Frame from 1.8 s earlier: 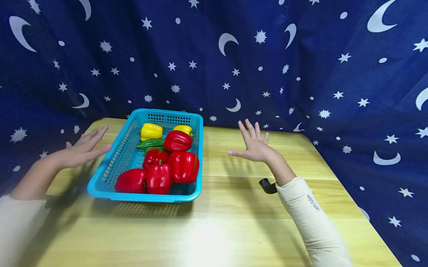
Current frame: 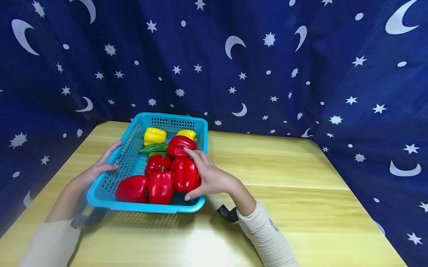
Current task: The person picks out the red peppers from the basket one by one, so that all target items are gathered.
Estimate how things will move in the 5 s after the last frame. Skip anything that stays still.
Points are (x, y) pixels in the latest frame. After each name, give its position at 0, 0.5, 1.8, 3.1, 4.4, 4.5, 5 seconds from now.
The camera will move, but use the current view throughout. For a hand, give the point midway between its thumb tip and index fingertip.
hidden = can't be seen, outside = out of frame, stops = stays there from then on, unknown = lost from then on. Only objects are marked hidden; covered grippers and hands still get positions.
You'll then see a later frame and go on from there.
red bell pepper: (186, 175) (187, 174) (199, 160) (222, 148) (221, 157) stops
right hand: (188, 174) (190, 174) (203, 161) (229, 148) (227, 157) stops

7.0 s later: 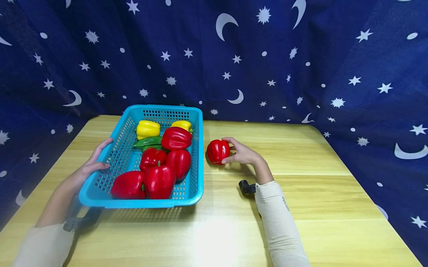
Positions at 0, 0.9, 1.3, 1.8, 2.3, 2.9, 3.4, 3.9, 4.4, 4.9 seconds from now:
right hand: (227, 150) (227, 149) (228, 147) (224, 144) (210, 142) (178, 156) (168, 171) (166, 180) (165, 182) (162, 181)

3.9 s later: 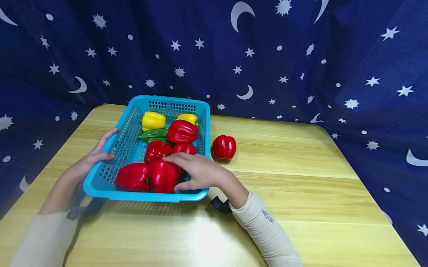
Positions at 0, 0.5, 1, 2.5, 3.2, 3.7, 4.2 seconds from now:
red bell pepper: (164, 176) (164, 176) (163, 175) (174, 164) (203, 149) (216, 145) (232, 142)
right hand: (172, 176) (171, 177) (168, 177) (178, 164) (208, 150) (223, 147) (239, 143)

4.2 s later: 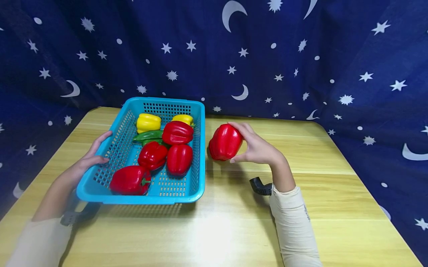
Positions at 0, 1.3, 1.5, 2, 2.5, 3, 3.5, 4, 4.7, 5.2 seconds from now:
red bell pepper: (227, 142) (246, 143) (244, 145) (244, 147) (242, 148) stops
right hand: (234, 143) (253, 144) (252, 146) (251, 148) (251, 148) (250, 147) (250, 147) (250, 145) (247, 140) (235, 136)

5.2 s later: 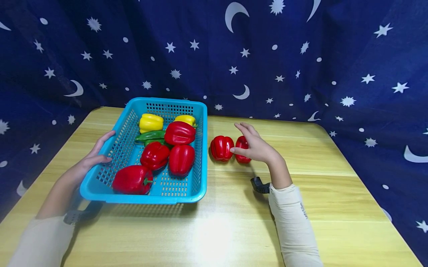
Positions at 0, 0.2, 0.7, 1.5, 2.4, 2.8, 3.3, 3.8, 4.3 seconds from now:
right hand: (238, 137) (230, 137) (198, 141) (177, 154) (183, 162) (181, 161) (179, 160) stops

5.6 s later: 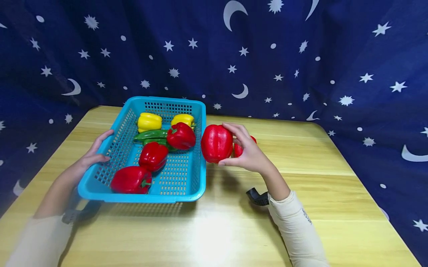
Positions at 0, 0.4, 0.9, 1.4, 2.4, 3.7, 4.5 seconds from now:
red bell pepper: (217, 144) (248, 144) (270, 140) (275, 144) (270, 152) stops
right hand: (225, 144) (258, 145) (280, 142) (284, 145) (279, 153) (280, 152) (272, 145)

